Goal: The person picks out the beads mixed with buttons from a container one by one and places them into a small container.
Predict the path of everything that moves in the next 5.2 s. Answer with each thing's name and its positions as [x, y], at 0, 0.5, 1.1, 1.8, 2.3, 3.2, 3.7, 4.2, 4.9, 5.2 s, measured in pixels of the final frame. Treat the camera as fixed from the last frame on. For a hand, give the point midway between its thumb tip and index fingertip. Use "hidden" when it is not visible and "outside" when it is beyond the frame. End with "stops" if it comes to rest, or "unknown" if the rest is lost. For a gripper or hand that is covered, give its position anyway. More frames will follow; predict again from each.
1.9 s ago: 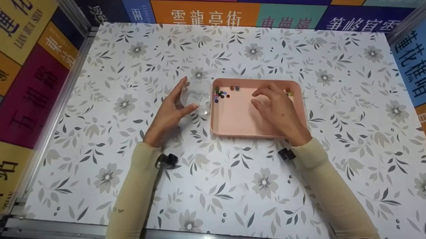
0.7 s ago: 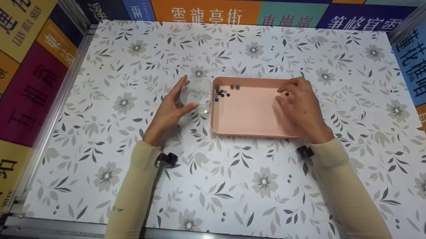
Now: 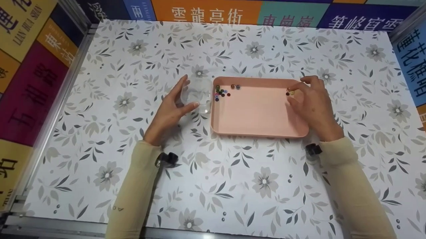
yellow-green bead: [292, 94] [292, 94] [292, 94] hidden hidden [291, 95] [290, 94] [288, 94] [284, 94] [282, 94]

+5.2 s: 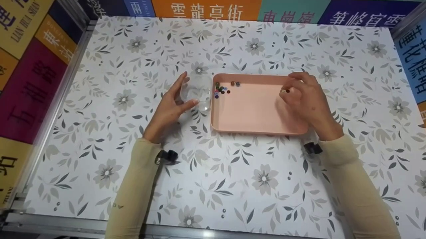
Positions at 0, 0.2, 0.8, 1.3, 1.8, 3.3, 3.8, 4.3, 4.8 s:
yellow-green bead: [282, 91] [281, 92] [277, 93] [274, 94] [271, 95] [264, 97] [261, 98] [258, 98] [255, 99]
right hand: [287, 89] [284, 90] [281, 91] [278, 93] [275, 93] [268, 96] [264, 97] [262, 97] [258, 98]

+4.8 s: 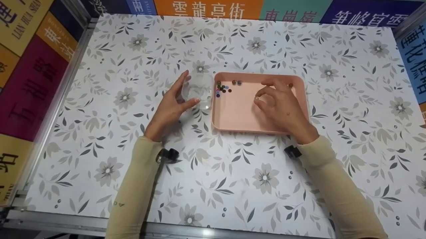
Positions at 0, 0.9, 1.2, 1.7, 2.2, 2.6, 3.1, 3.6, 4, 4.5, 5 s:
yellow-green bead: [257, 98] [254, 98] [253, 98] [250, 98] [249, 98] [247, 98] [246, 98] [242, 99] [241, 99] [239, 100] [236, 101]
right hand: [260, 97] [257, 97] [255, 97] [253, 97] [251, 97] [250, 97] [249, 97] [246, 98] [244, 99] [242, 100] [239, 100]

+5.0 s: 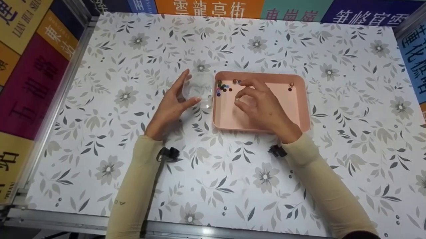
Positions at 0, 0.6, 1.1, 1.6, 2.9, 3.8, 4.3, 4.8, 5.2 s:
yellow-green bead: [237, 100] [234, 101] [233, 102] [231, 101] [224, 99] [219, 97] [215, 96] [212, 95] [210, 94]
right hand: [240, 99] [238, 100] [237, 102] [235, 101] [227, 98] [221, 95] [218, 94] [216, 94] [213, 92]

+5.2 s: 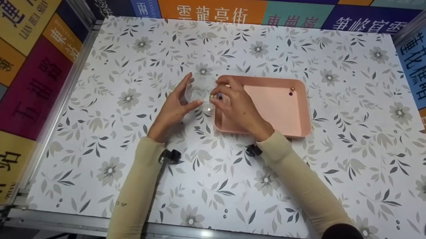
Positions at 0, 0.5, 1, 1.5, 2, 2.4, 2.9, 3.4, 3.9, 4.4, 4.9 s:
right hand: [215, 95] [212, 95] [212, 95] [213, 96] [216, 97] [217, 97] [225, 95] [238, 93] [250, 93] [261, 92] [277, 90]

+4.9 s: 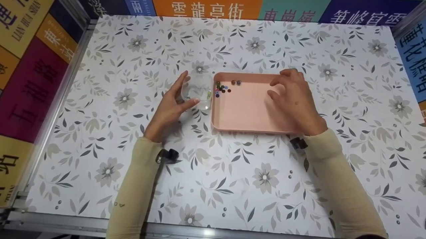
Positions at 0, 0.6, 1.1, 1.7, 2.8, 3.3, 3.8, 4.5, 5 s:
amber bead: [290, 85] [290, 85] [290, 85] hidden hidden hidden [289, 89] [284, 84] [277, 83]
right hand: [274, 86] [286, 85] [292, 85] [296, 87] [297, 91] [296, 90] [294, 87] [289, 82] [282, 81]

